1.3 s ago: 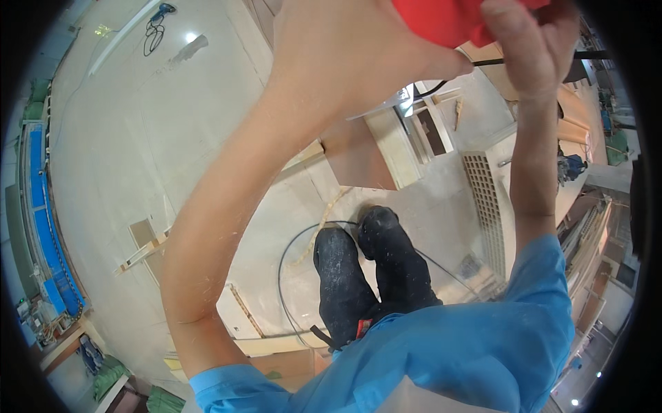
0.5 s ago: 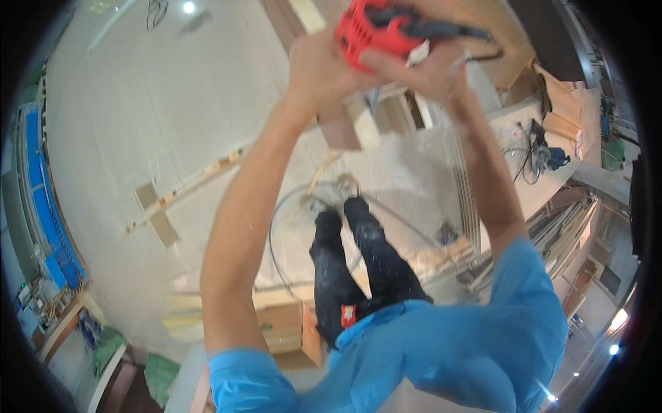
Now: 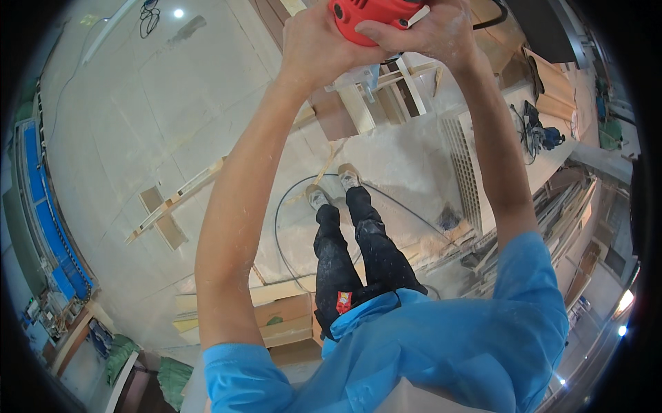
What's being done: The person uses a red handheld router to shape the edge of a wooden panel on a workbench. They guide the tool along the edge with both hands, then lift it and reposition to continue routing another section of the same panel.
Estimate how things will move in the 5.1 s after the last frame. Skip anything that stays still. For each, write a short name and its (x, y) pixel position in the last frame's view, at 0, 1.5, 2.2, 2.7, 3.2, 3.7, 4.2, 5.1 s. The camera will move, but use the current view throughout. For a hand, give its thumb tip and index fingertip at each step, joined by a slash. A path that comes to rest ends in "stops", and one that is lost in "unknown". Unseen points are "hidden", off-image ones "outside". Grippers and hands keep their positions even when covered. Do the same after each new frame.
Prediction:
red handheld router: (369, 19) (365, 61) (366, 61) (373, 71) (424, 35) (407, 37) (390, 40) (385, 39)
left hand: (387, 41)/(371, 7) (397, 42)/(387, 4) (425, 47)/outside (428, 53)/outside (255, 110)/(235, 107) (370, 173)/(338, 149) (383, 139)/(338, 115) (381, 139)/(337, 113)

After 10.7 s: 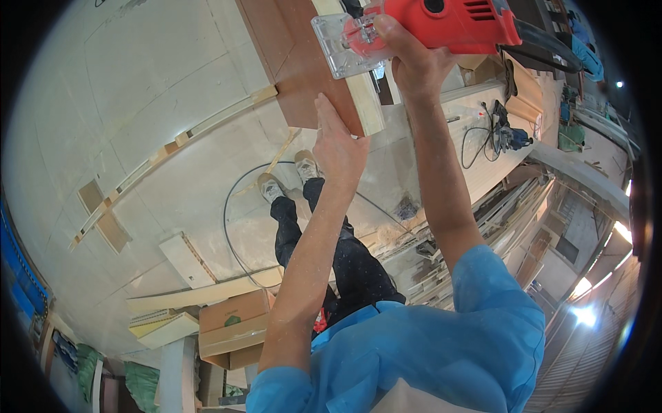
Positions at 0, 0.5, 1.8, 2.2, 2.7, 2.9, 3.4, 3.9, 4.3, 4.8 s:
red handheld router: (430, 27) (430, 23) (426, 24) (426, 23) (433, 25) (422, 38) (423, 28) (425, 23) stops

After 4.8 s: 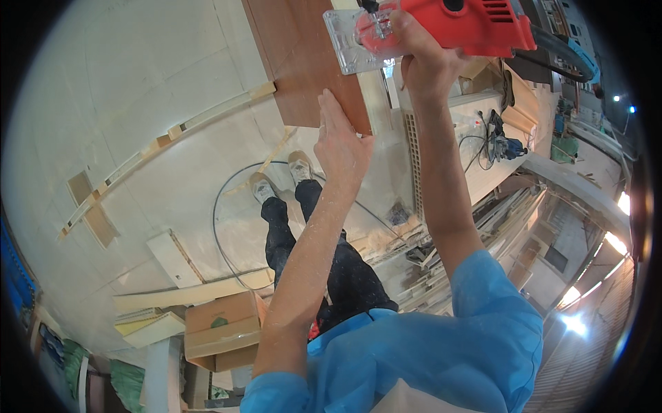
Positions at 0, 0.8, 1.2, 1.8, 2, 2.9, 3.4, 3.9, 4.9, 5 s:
red handheld router: (445, 24) (448, 23) (447, 19) (443, 20) (451, 20) (514, 37) (516, 32) (474, 29) (448, 27) (441, 26)
right hand: (398, 15)/(409, 1) (404, 8)/outside (406, 9)/outside (393, 12)/outside (406, 13)/outside (475, 17)/(490, 2) (485, 16)/outside (425, 13)/outside (397, 17)/(413, 3) (390, 19)/(407, 3)

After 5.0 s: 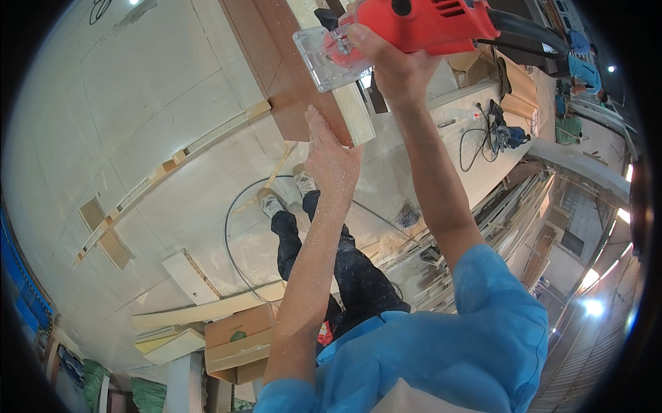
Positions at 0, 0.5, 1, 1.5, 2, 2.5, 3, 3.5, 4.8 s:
red handheld router: (403, 27) (402, 29) (441, 11) (441, 22) (428, 22) (418, 26) (408, 26) (403, 26) (406, 21)
right hand: (352, 31)/(367, 10) (351, 29)/(364, 12) (391, 15)/(400, 3) (379, 11)/outside (371, 17)/outside (364, 25)/(381, 6) (357, 26)/(370, 10) (352, 27)/(368, 10) (363, 22)/(370, 7)

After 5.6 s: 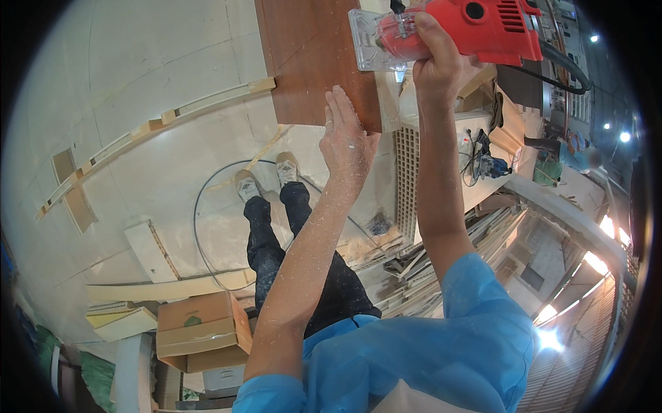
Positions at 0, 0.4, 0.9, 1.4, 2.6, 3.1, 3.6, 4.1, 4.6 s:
right hand: (422, 18)/(432, 7) (422, 17)/(430, 9) (423, 14)/(437, 5) (425, 12)/(441, 0) (426, 13)/(439, 1) (424, 11)/outside stops

